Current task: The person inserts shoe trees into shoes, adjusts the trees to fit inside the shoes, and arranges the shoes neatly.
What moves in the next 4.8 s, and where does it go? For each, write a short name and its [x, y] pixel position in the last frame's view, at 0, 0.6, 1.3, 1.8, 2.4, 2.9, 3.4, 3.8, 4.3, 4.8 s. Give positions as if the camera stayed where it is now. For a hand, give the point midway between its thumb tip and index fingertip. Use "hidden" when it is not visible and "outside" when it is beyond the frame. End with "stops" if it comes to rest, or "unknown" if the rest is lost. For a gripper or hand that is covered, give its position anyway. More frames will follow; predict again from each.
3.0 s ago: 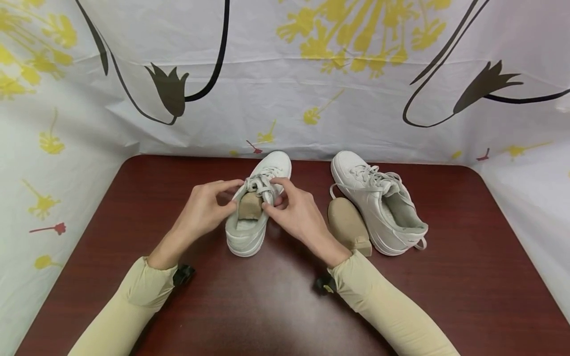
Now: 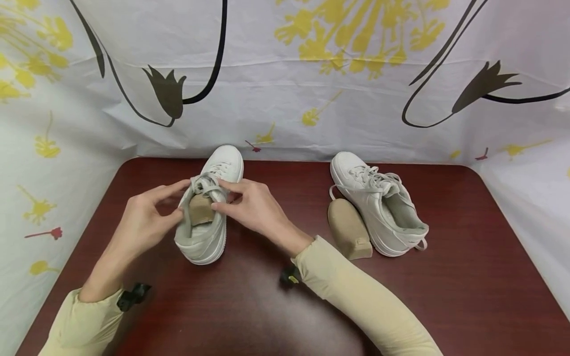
white sneaker: [208, 205] [201, 204] [194, 204] [188, 203] [179, 205] [175, 203] [170, 203] stops
left hand: [190, 196] [182, 196] [175, 197] [168, 197] [158, 199] [154, 198] [147, 198] [147, 198] [149, 197] [150, 193]
right hand: [219, 192] [210, 192] [202, 193] [195, 193] [185, 195] [180, 194] stops

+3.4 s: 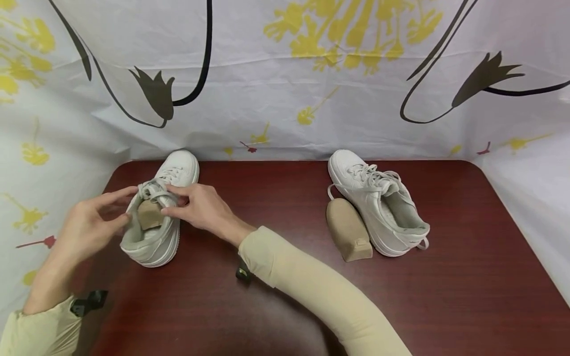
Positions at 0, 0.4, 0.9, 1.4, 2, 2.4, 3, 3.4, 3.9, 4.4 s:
left hand: [139, 203] [139, 203] [141, 202] [142, 198] [143, 186] [150, 189] [163, 198] [171, 201] [195, 206] [215, 214]
right hand: [167, 198] [168, 198] [168, 198] [170, 197] [185, 196] [193, 199] [215, 199] [225, 203] [248, 207] [255, 212]

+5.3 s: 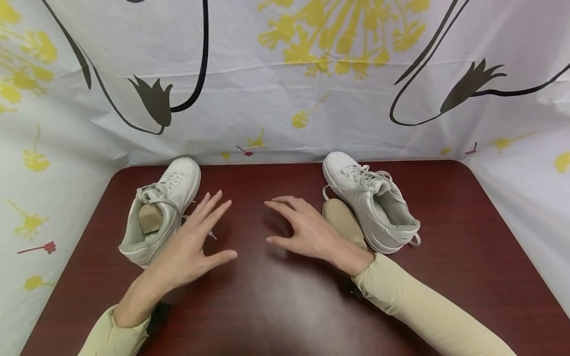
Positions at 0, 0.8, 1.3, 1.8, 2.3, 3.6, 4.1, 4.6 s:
beige foam shoe tree: [344, 222] [344, 222] [344, 222] [344, 222] [344, 222] [344, 235] stops
left hand: [239, 227] [247, 230] [256, 227] [260, 226] unknown
right hand: [271, 220] [293, 226] [307, 226] [319, 228] [330, 232] [347, 242] stops

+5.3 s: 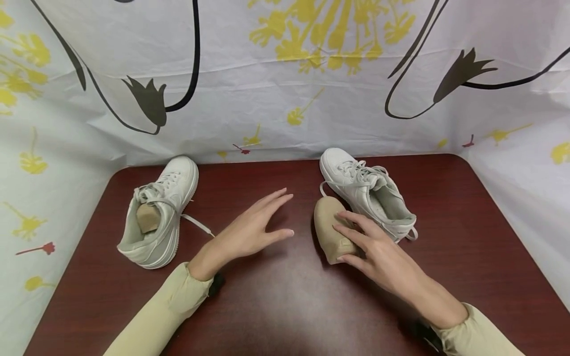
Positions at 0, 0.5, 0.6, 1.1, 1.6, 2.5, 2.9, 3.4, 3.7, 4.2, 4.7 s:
beige foam shoe tree: [334, 229] [340, 227] [341, 227] [368, 229] [372, 217] [416, 210] [392, 211] [383, 206] [384, 206] [402, 207] [404, 215]
left hand: [298, 213] [301, 206] [302, 204] [310, 198] [317, 197] [337, 191] [348, 191] [353, 190] [360, 189] [370, 189] [375, 188]
right hand: [341, 243] [344, 243] [343, 243] [353, 240] [357, 237] [384, 231] [394, 232] [401, 225] [406, 224] [418, 225] [421, 232]

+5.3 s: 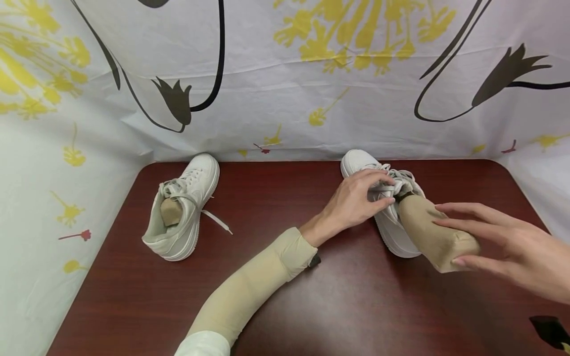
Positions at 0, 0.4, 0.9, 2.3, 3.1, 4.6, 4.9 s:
beige foam shoe tree: [435, 233] [433, 233] [433, 232] [435, 220] [436, 218] [426, 216] [423, 217]
right hand: [449, 246] [448, 246] [452, 241] [456, 214] [452, 221] [442, 218] [438, 219]

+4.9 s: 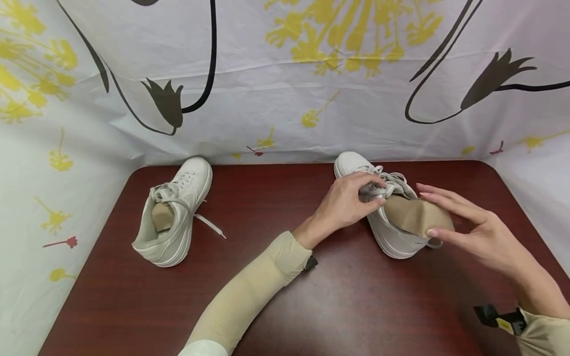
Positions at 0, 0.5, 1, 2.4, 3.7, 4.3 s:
beige foam shoe tree: [417, 216] [414, 214] [411, 213] [404, 208] [400, 206] [399, 204]
right hand: [431, 217] [429, 215] [426, 214] [418, 208] [414, 204] [410, 202]

